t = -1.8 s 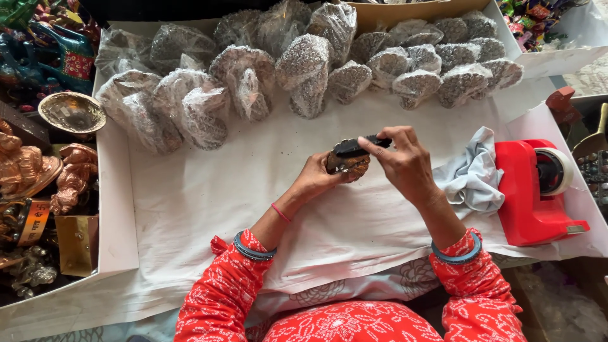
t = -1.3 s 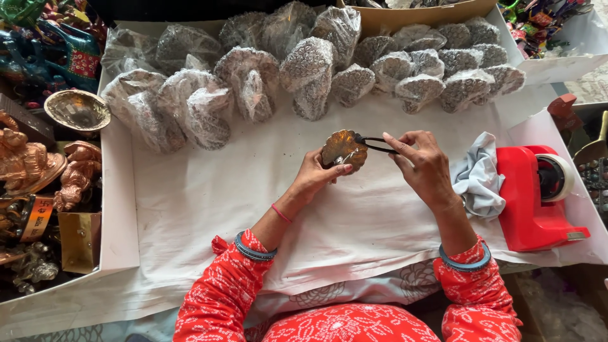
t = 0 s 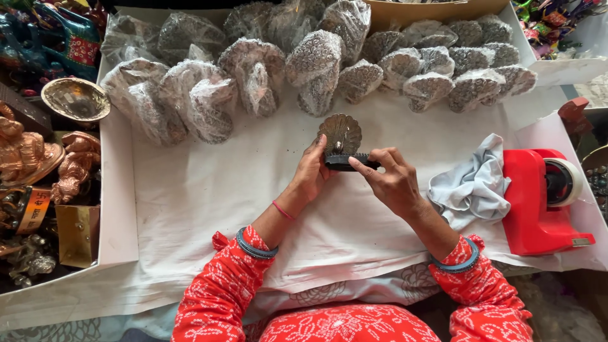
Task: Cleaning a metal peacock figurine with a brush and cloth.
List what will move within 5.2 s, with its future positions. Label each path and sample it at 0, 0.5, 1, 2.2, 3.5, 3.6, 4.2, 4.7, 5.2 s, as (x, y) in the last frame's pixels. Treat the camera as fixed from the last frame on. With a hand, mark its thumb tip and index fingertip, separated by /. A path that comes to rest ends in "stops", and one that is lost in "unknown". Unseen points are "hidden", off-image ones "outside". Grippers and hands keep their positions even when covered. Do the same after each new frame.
metal peacock figurine: (339, 138) (339, 139) (343, 131) (346, 132) (344, 132) (348, 135) (320, 129) (325, 132) (325, 130)
black hand brush: (350, 162) (352, 160) (357, 154) (371, 147) (358, 160) (351, 165) (362, 161) (344, 173) (344, 164)
left hand: (321, 135)/(340, 135) (321, 135)/(338, 138) (336, 143)/(334, 118) (346, 151)/(340, 120) (333, 141)/(336, 116) (335, 144)/(339, 118) (300, 127)/(317, 117) (306, 127)/(320, 117) (306, 128)/(322, 120)
right hand: (367, 168)/(352, 157) (367, 168)/(353, 156) (363, 169)/(362, 146) (368, 165)/(379, 140) (376, 167)/(366, 150) (363, 176)/(353, 157) (369, 177)/(366, 153) (352, 183)/(348, 168) (343, 184)/(354, 155)

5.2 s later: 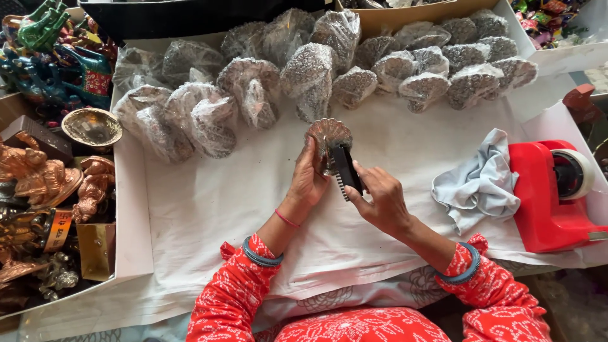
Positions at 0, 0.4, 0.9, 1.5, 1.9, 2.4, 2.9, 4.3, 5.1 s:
metal peacock figurine: (327, 139) (336, 142) (341, 142) (345, 146) (330, 146) (333, 145) (332, 145) (321, 154) (340, 168)
black hand brush: (345, 171) (347, 169) (346, 167) (352, 165) (357, 173) (355, 175) (342, 177) (351, 164) (361, 148)
left hand: (308, 138)/(323, 130) (318, 142)/(335, 136) (330, 149)/(337, 141) (334, 151)/(337, 140) (316, 142)/(323, 140) (315, 142)/(321, 140) (313, 142)/(320, 139) (322, 150)/(336, 143) (344, 158)/(356, 158)
right hand: (346, 190)/(354, 162) (346, 187)/(356, 160) (346, 184)/(356, 156) (351, 179)/(361, 153) (360, 190)/(363, 168) (355, 192)/(364, 168) (342, 192)/(349, 166) (351, 182)/(358, 153) (368, 163)/(373, 141)

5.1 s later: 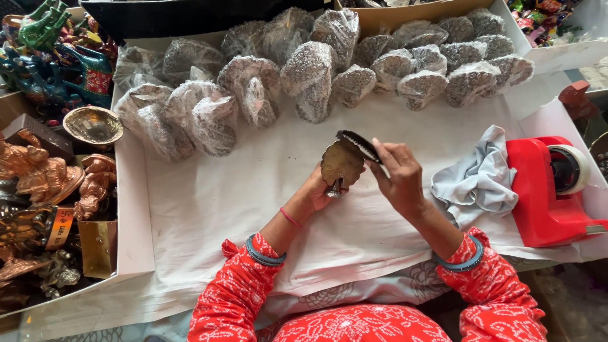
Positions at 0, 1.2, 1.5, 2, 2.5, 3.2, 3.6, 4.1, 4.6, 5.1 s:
metal peacock figurine: (340, 166) (327, 156) (333, 160) (333, 164) (335, 168) (341, 163) (332, 162) (330, 161) (342, 163) (335, 162)
black hand brush: (361, 146) (340, 181) (335, 188) (366, 156) (359, 160) (346, 173) (364, 157) (359, 164) (340, 177) (364, 152)
left hand: (344, 156)/(356, 157) (320, 150)/(338, 143) (328, 153)/(342, 143) (331, 155)/(345, 148) (340, 161)/(350, 152) (347, 159)/(355, 153) (338, 166)/(343, 147) (330, 160)/(336, 141) (346, 165)/(355, 154) (339, 163)/(348, 147)
right hand: (368, 161)/(373, 139) (357, 186)/(351, 168) (350, 194)/(343, 175) (368, 175)/(374, 149) (361, 182)/(363, 155) (355, 185)/(360, 158) (365, 172)/(375, 148) (360, 180)/(367, 156) (350, 186)/(350, 162) (365, 169)/(375, 145)

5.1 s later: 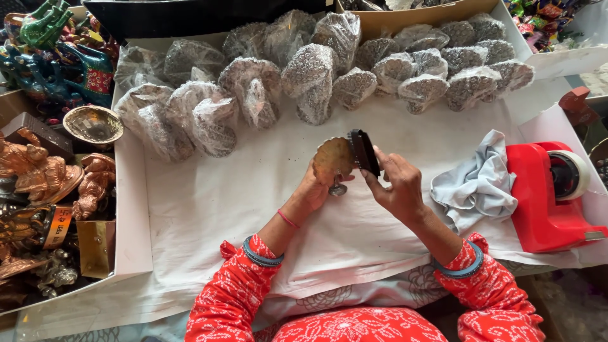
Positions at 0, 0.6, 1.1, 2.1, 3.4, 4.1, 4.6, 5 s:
metal peacock figurine: (334, 163) (318, 155) (333, 159) (335, 160) (350, 160) (358, 167) stops
black hand brush: (364, 153) (348, 172) (332, 189) (370, 147) (373, 147) (379, 153) stops
left hand: (338, 164)/(347, 148) (317, 154)/(329, 136) (337, 162)/(351, 148) (332, 150)/(331, 132) (349, 174)/(345, 143) (348, 178)/(346, 140) (350, 181)/(349, 142) (348, 183)/(357, 149)
right hand: (365, 170)/(374, 146) (360, 184)/(358, 159) (350, 197)/(339, 179) (369, 167)/(380, 144) (380, 162)/(382, 138) (395, 158)/(391, 141) (398, 153)/(391, 140) (397, 152)/(390, 139)

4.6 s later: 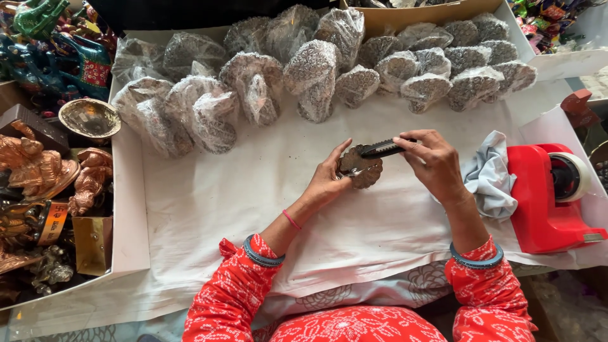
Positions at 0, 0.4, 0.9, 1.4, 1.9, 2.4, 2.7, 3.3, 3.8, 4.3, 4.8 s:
metal peacock figurine: (360, 167) (360, 169) (361, 170) (357, 159) (339, 144) (340, 142) (341, 144) (344, 147) (343, 146) (336, 138) (336, 138)
black hand brush: (384, 148) (383, 147) (380, 149) (384, 143) (381, 148) (381, 148) (363, 155) (365, 154) (365, 152) (373, 147) (366, 157)
left hand: (351, 178)/(350, 139) (349, 181)/(359, 146) (350, 181)/(360, 147) (347, 174)/(350, 135) (337, 159)/(324, 124) (336, 161)/(327, 127) (342, 156)/(338, 134) (339, 154)/(343, 142) (338, 154)/(341, 140) (328, 147)/(329, 131) (329, 147)/(330, 132)
right hand: (400, 152)/(394, 138) (399, 150)/(393, 137) (400, 149)/(394, 137) (403, 150)/(398, 136) (395, 160)/(392, 142) (389, 163)/(387, 142) (368, 174)/(374, 145) (370, 171)/(371, 143) (370, 169)/(371, 142) (378, 166)/(379, 139) (375, 170)/(371, 145)

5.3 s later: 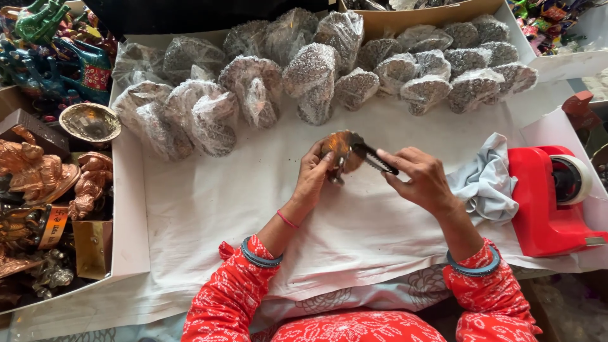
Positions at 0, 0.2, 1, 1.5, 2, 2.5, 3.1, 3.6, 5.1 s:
metal peacock figurine: (342, 154) (349, 163) (345, 151) (353, 190) (349, 203) (340, 181) (337, 177) (340, 179) (339, 153)
black hand brush: (374, 158) (369, 155) (389, 146) (379, 148) (380, 156) (351, 172) (368, 178) (367, 181) (365, 158)
left hand: (332, 151)/(336, 137) (344, 159)/(337, 133) (335, 157)/(323, 134) (339, 154)/(348, 146) (349, 161)/(347, 161) (316, 146)/(316, 137) (320, 143)/(321, 137) (323, 145)/(325, 139) (326, 150)/(325, 142)
right hand: (387, 171)/(382, 147) (382, 171)/(376, 149) (395, 165)/(396, 137) (391, 162)/(394, 141) (393, 168)/(393, 147) (366, 185)/(366, 169) (384, 191)/(375, 177) (381, 193)/(372, 178) (365, 174)/(372, 148)

